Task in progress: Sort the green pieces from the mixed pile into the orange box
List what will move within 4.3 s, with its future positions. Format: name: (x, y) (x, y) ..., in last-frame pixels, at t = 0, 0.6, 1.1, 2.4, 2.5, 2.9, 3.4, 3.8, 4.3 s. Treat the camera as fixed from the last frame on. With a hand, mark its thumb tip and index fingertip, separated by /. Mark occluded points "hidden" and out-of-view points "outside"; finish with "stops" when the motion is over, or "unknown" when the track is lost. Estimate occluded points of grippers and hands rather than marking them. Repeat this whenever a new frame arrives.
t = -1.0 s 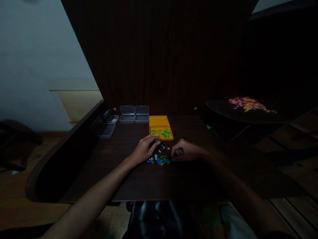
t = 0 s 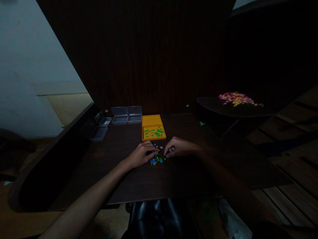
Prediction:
small green pieces: (158, 153) (157, 151) (156, 148) (150, 133) (150, 132) (149, 134) (148, 133) hidden hidden
small green pieces: (165, 157) (165, 158) (163, 159) (163, 160) (163, 159) (163, 160) (166, 148) (160, 133) (155, 131)
left hand: (158, 154)/(161, 153) (157, 153)/(161, 153) (155, 149)/(158, 148) (149, 133)/(150, 131) (148, 133)/(150, 131) (148, 134)/(150, 132) (144, 131)/(148, 131) (148, 133)/(149, 132) (148, 132)/(149, 134)
right hand: (167, 158)/(164, 157) (166, 159)/(164, 159) (166, 159)/(164, 161) (165, 161)/(163, 161) (165, 161)/(163, 162) (166, 161)/(164, 162) (165, 149)/(166, 148) (160, 134)/(160, 134) (157, 131)/(156, 132)

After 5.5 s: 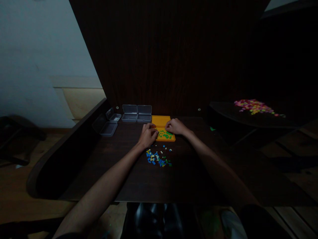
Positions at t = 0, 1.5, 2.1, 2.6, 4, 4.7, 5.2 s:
small green pieces: hidden (170, 164) (169, 160) (168, 160) (168, 135) (166, 135) hidden
left hand: (157, 132)/(158, 135) (159, 138)/(162, 140) (164, 157)/(167, 159) (162, 156)/(166, 158) (153, 133)/(154, 133) (151, 133)/(154, 136) (151, 133)/(155, 137)
right hand: (167, 129)/(166, 129) (172, 162)/(170, 162) (173, 161)/(170, 161) (171, 161)/(169, 161) (168, 134)/(167, 135) (168, 134)/(166, 135) (170, 147)/(170, 149)

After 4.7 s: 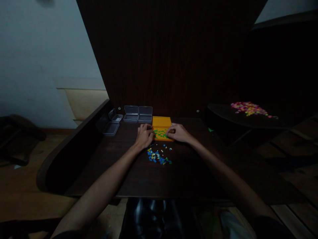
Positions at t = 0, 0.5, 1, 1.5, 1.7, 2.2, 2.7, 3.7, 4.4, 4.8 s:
left hand: (152, 133)/(155, 136) (152, 133)/(156, 137) (151, 133)/(155, 135) (165, 149)/(166, 153) (165, 157)/(168, 161) (163, 155)/(169, 160) (164, 155)/(170, 158) (163, 156)/(168, 160) (166, 159)/(166, 162) (166, 159)/(167, 162)
right hand: (168, 134)/(166, 135) (170, 145)/(170, 148) (170, 158)/(170, 160) (171, 165)/(170, 162) (172, 162)/(171, 159) (173, 161)/(170, 159) (173, 162)/(170, 161) (173, 159)/(169, 159) (173, 160)/(171, 162) (173, 161)/(168, 161)

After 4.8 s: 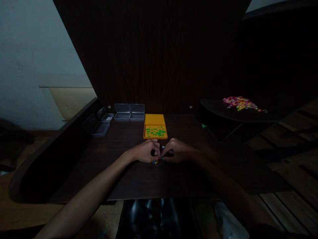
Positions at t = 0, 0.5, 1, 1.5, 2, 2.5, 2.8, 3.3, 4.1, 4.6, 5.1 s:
left hand: (158, 158)/(159, 161) (160, 157)/(158, 159) (159, 157)/(159, 160) (159, 156)/(158, 158) (158, 157)/(157, 160) (157, 153)/(158, 155) stops
right hand: (165, 159)/(161, 159) (165, 156)/(162, 157) (165, 154)/(162, 156) (165, 156)/(163, 156) (165, 160)/(162, 159) (166, 159)/(163, 158) (167, 153)/(165, 153) (161, 154)/(161, 155) (166, 157)/(162, 157) stops

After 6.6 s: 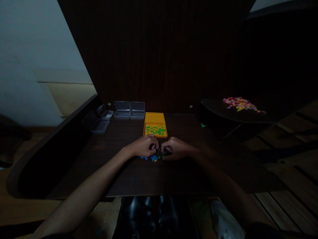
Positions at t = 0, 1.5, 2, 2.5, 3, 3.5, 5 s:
small green pieces: hidden (160, 156) (161, 155) (160, 156) (161, 156) (162, 154) (164, 146)
left hand: (153, 150)/(156, 152) (156, 153)/(157, 155) (154, 149)/(156, 152) (155, 145)/(154, 147) (155, 156)/(157, 155) (156, 158)/(160, 161) (158, 156)/(158, 158)
right hand: (165, 159)/(164, 155) (164, 157)/(161, 155) (163, 157)/(160, 154) (163, 157)/(160, 156) (164, 156)/(161, 155) (166, 156)/(162, 155) (166, 149)/(165, 147)

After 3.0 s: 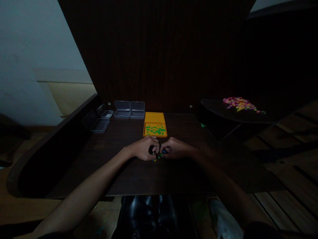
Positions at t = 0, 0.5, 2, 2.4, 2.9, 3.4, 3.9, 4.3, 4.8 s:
small green pieces: (160, 155) (162, 153) (164, 146) (165, 135) (164, 132) (163, 131) hidden hidden hidden
left hand: (155, 156)/(156, 155) (156, 157)/(160, 160) (157, 156)/(158, 157) (159, 155)/(160, 156) (160, 154)/(161, 156) (160, 154)/(161, 155) (158, 145)/(158, 146) (153, 133)/(152, 135) (148, 130)/(150, 133)
right hand: (164, 156)/(160, 154) (166, 155)/(162, 154) (166, 149)/(164, 147) (167, 137)/(166, 136) (166, 134)/(165, 134) (164, 132)/(164, 132) (167, 132)/(165, 132) (165, 133)/(164, 133) (163, 137)/(162, 136)

